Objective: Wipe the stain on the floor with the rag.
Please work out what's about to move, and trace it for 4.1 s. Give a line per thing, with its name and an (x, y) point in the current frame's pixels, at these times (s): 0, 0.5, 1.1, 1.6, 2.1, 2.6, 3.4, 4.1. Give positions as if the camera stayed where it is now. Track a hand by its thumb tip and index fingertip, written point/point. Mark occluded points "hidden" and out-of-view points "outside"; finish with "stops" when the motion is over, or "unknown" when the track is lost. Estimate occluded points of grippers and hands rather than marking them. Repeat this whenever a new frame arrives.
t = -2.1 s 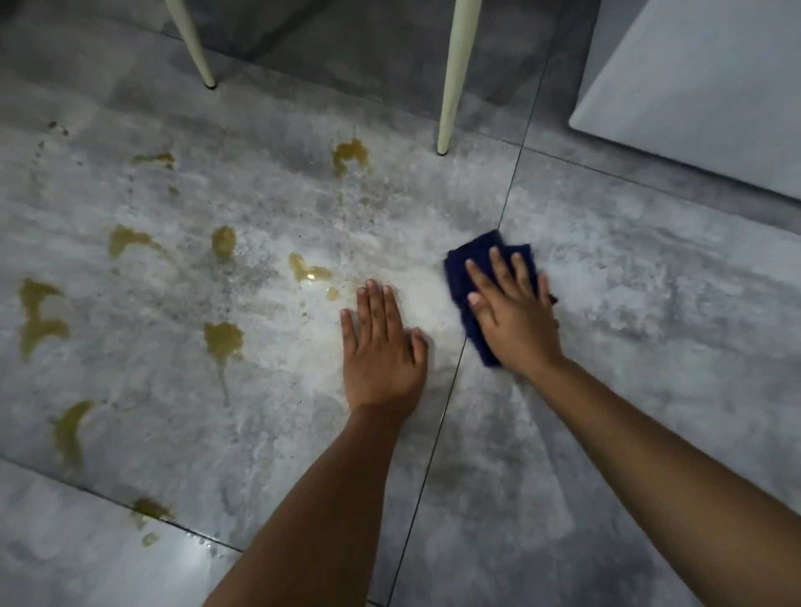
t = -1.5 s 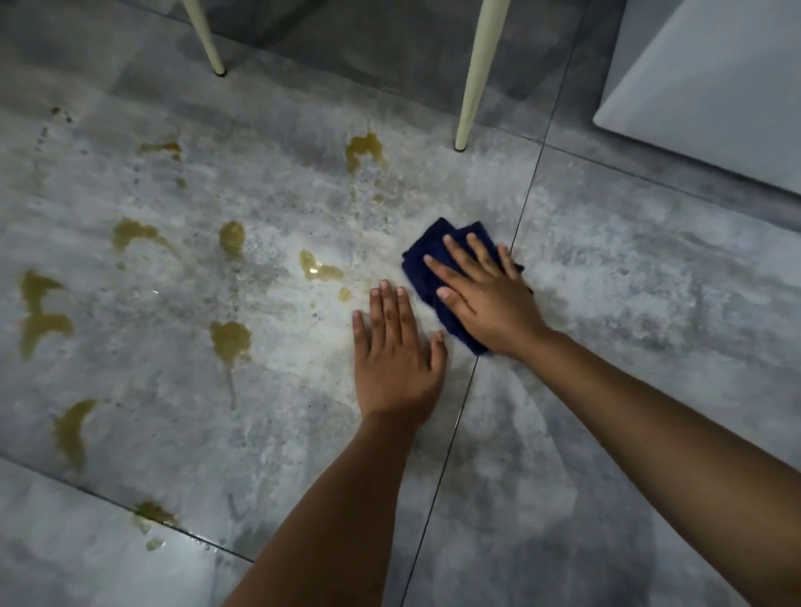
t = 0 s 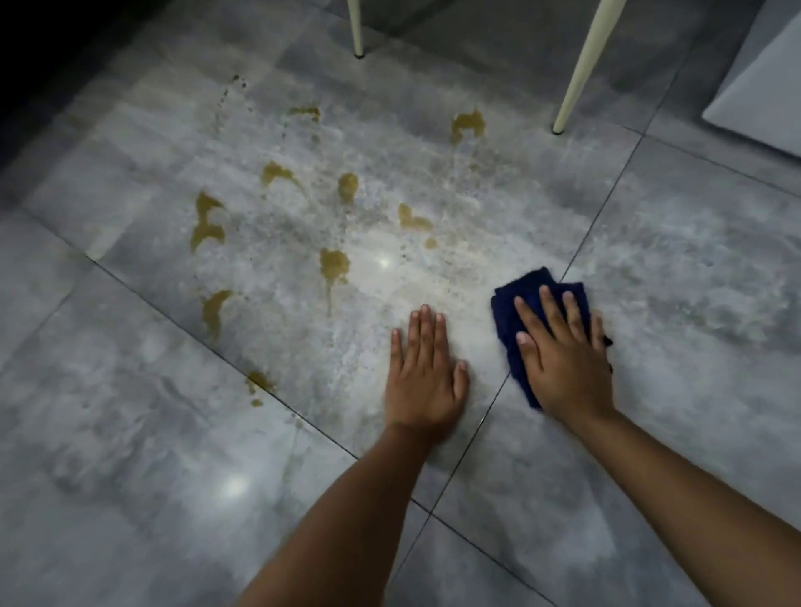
dark blue rag: (546, 332) (539, 332) (512, 415) (367, 414) (330, 376) (322, 361) (278, 367) (287, 312)
left hand: (459, 362)/(434, 316) (458, 362)/(435, 313) (399, 413)/(387, 368) (246, 399)/(228, 356) (221, 388)/(202, 349) (211, 380)/(191, 344) (210, 380)/(191, 344) (165, 296)/(139, 266)
right hand: (525, 334)/(525, 300) (518, 333)/(520, 301) (486, 412)/(496, 370) (341, 424)/(351, 380) (306, 391)/(309, 353) (296, 373)/(300, 337) (252, 378)/(250, 340) (260, 314)/(272, 282)

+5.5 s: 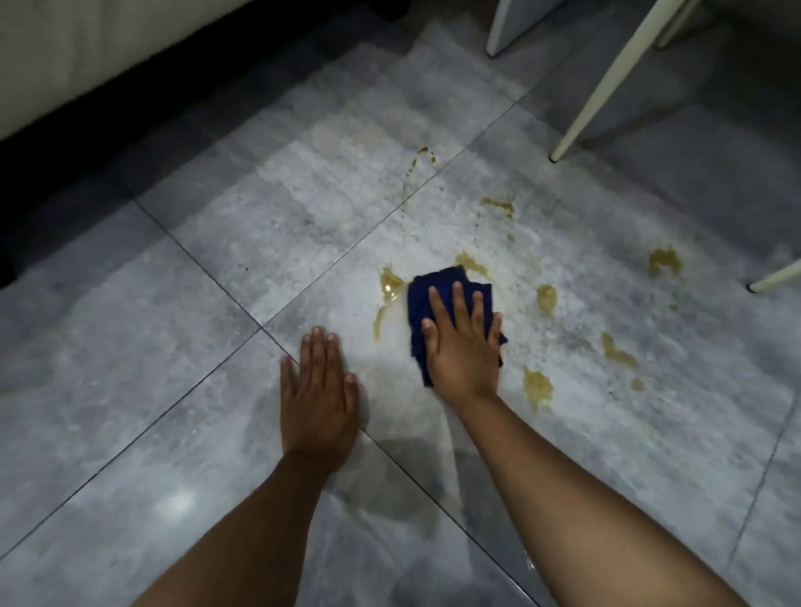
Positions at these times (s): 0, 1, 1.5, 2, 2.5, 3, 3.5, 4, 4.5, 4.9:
dark blue rag: (453, 320) (401, 268) (464, 305) (557, 342) (605, 344) (643, 339) (671, 297) (679, 253) (697, 300) (701, 316)
left hand: (347, 374)/(327, 335) (325, 321)/(299, 287) (348, 322)/(327, 283) (471, 326)/(456, 289) (491, 320)/(468, 279) (576, 324)/(552, 288) (586, 298)/(566, 258) stops
right hand: (430, 320)/(437, 289) (377, 268)/(384, 239) (442, 300)/(452, 271) (534, 333)/(549, 306) (586, 334)/(589, 311) (629, 330)/(624, 308) (654, 284)/(664, 262) (662, 238)/(671, 222) (680, 286)/(694, 270) (682, 302)/(698, 285)

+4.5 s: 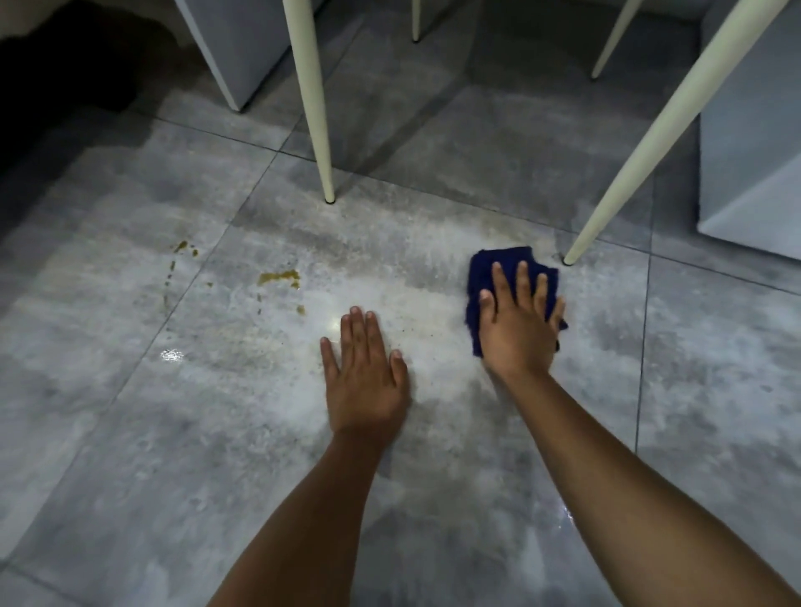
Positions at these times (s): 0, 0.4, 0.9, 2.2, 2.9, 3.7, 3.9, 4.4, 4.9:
dark blue rag: (514, 299) (522, 317) (485, 336) (301, 330) (300, 319) (223, 316) (182, 293) (188, 228) (223, 238)
left hand: (393, 351)/(365, 315) (392, 353)/(364, 315) (389, 355)/(365, 315) (234, 357)/(197, 330) (224, 356)/(196, 327) (128, 346)/(100, 324) (125, 345)/(101, 323) (126, 343)/(96, 317) (126, 343)/(96, 317)
right hand: (490, 294)/(503, 266) (497, 311)/(511, 283) (459, 332)/(470, 299) (272, 334)/(283, 300) (267, 323)/(280, 289) (196, 321)/(207, 285) (154, 299)/(157, 267) (155, 231)/(162, 206) (195, 241)/(203, 214)

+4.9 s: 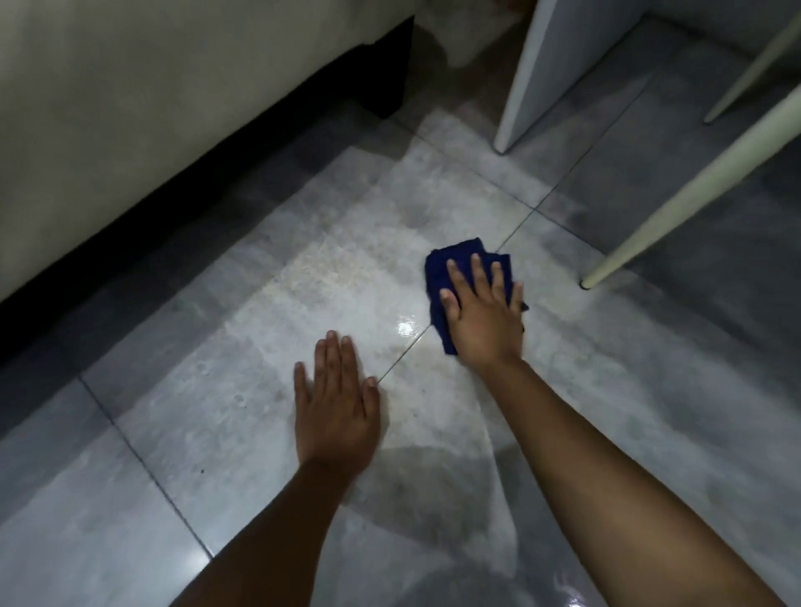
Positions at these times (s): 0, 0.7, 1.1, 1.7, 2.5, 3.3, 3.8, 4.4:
dark blue rag: (472, 293) (702, 407) outside (754, 417) outside outside outside outside
left hand: (366, 377)/(342, 337) (606, 372)/(574, 324) (602, 370)/(578, 320) (601, 369)/(577, 319) (730, 525)/(710, 452) outside outside outside
right hand: (448, 290)/(456, 260) (679, 388)/(704, 365) (796, 348)/outside (734, 395)/(760, 375) outside outside outside outside

